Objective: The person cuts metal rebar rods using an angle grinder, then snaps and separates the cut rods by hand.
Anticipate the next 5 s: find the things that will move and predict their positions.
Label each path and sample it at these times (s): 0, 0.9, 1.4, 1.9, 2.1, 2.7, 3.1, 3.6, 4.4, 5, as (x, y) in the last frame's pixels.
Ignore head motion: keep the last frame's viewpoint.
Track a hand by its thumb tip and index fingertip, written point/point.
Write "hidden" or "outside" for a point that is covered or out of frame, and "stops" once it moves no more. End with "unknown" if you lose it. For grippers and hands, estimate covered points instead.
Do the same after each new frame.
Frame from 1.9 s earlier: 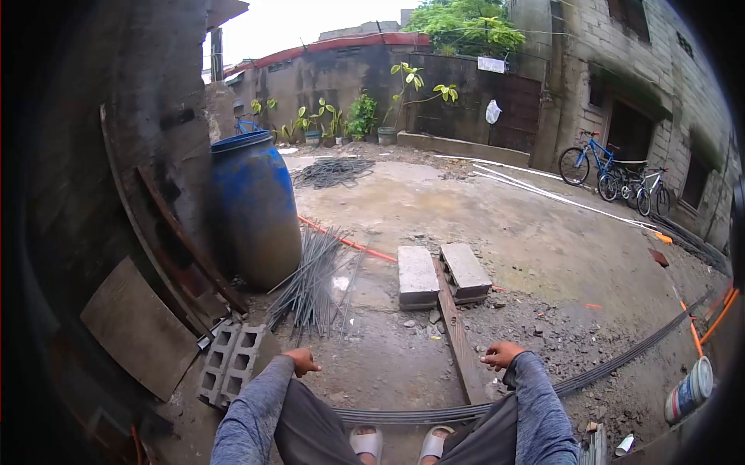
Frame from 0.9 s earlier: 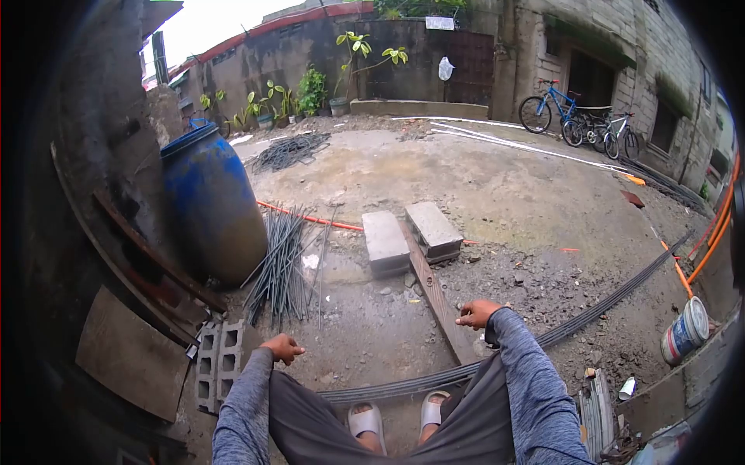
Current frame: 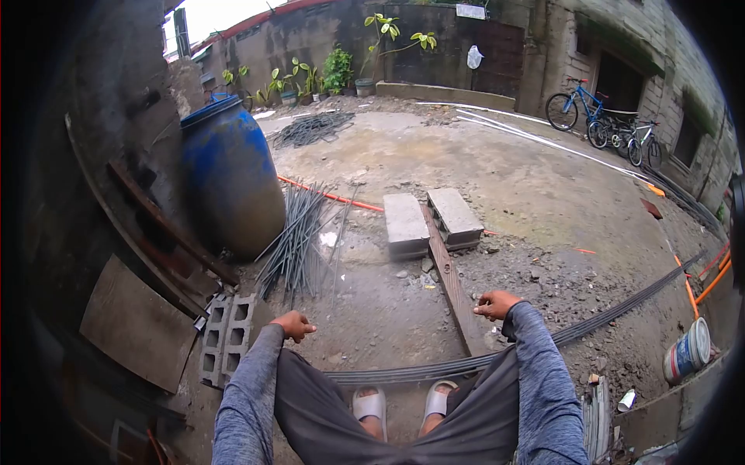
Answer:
left hand: (317, 329)/(307, 332) (316, 327)/(305, 334) (315, 330)/(304, 334) (314, 330)/(305, 333) (313, 330)/(305, 332) (314, 328)/(303, 334) (315, 329)/(305, 333) (313, 330)/(303, 334) (310, 327)/(303, 331) (258, 365)/(256, 350)
right hand: (473, 312)/(481, 311) (475, 310)/(483, 310) (476, 308)/(482, 309) (475, 301)/(481, 304) (475, 296)/(481, 298) (477, 302)/(483, 302) (476, 305)/(483, 303) (474, 306)/(481, 306) (484, 296)/(489, 297) (543, 359)/(521, 355)

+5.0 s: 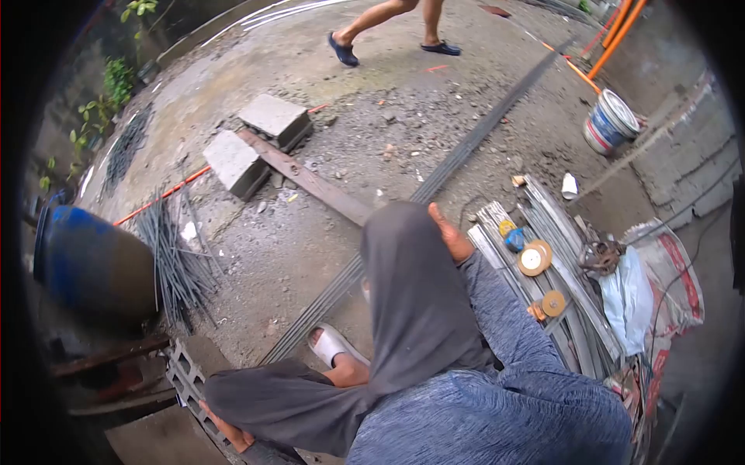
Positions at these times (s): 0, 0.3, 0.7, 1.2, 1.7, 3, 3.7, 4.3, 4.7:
yellow and black angle grinder: (541, 310) (541, 310) (525, 318) (528, 315) (525, 280) (517, 235) (532, 213) (539, 201) (480, 221)
left hand: (216, 405)/(206, 393) (217, 407)/(222, 397) (216, 413)/(224, 409) (204, 422)/(207, 421) (266, 341)/(249, 314) (489, 290)/(481, 272) (485, 296)/(470, 283) (495, 325)/(484, 304) (484, 294)/(465, 280)
right hand: (433, 206)/(406, 215) (464, 286)/(451, 296) (525, 318)/(534, 328) (514, 309)/(528, 322) (521, 284)/(517, 262) (479, 223)/(458, 205) (585, 175)/(583, 152) (517, 206)/(521, 195) (463, 224)/(468, 222)

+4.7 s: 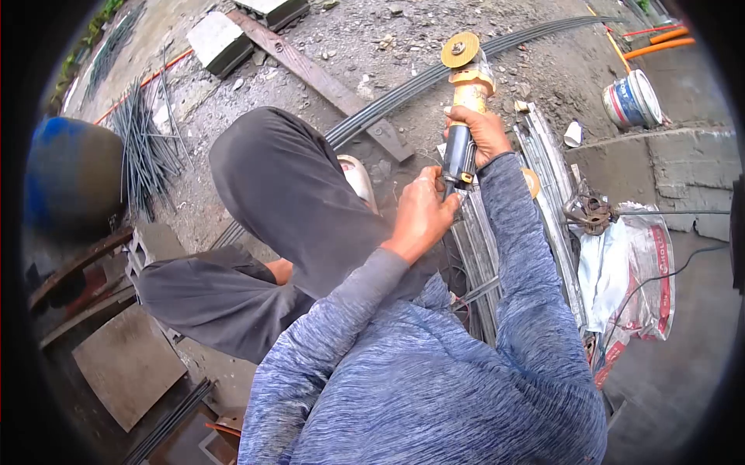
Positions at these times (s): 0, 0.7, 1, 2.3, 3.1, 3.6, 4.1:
yellow and black angle grinder: (468, 105) (458, 106) (398, 129) (530, 73) (485, 102) (492, 108) (486, 112)
left hand: (456, 197)/(437, 175) (314, 211)/(292, 180) (229, 255)/(213, 240) (362, 212)/(325, 178) (446, 203)/(435, 163) (445, 201)/(436, 165) (439, 202)/(430, 166)
right hand: (448, 111)/(454, 113) (436, 118)/(445, 117) (370, 144)/(403, 127) (562, 65)/(510, 45) (508, 86)/(482, 89) (497, 99)/(480, 102) (490, 102)/(474, 109)

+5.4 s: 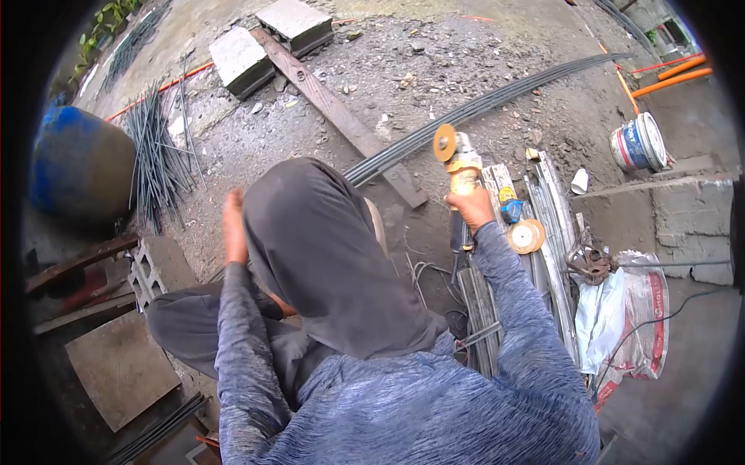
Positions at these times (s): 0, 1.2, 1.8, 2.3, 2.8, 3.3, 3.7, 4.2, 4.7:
yellow and black angle grinder: (463, 184) (401, 167) (400, 166) (401, 167) (399, 166) (399, 166) (399, 166) (403, 170) (405, 172)
left hand: (248, 195)/(242, 190) (298, 220)/(297, 208) stops
right hand: (448, 197)/(455, 193) (396, 182)/(406, 172) (395, 181)/(405, 172) (396, 182)/(406, 173) (395, 181)/(405, 171) (393, 180)/(404, 171) (392, 181)/(403, 172) (396, 185)/(406, 177) (399, 187)/(408, 178)

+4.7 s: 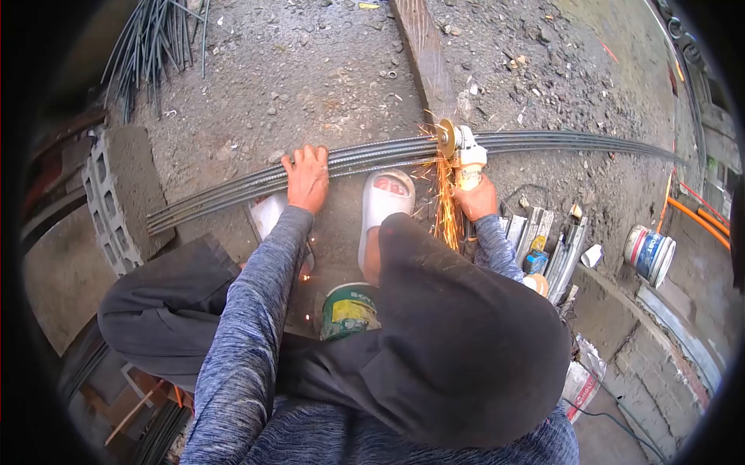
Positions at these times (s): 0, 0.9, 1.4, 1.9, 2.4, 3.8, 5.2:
yellow and black angle grinder: (470, 174) (471, 180) (471, 183) (470, 189) (470, 190) (469, 192) (470, 178)

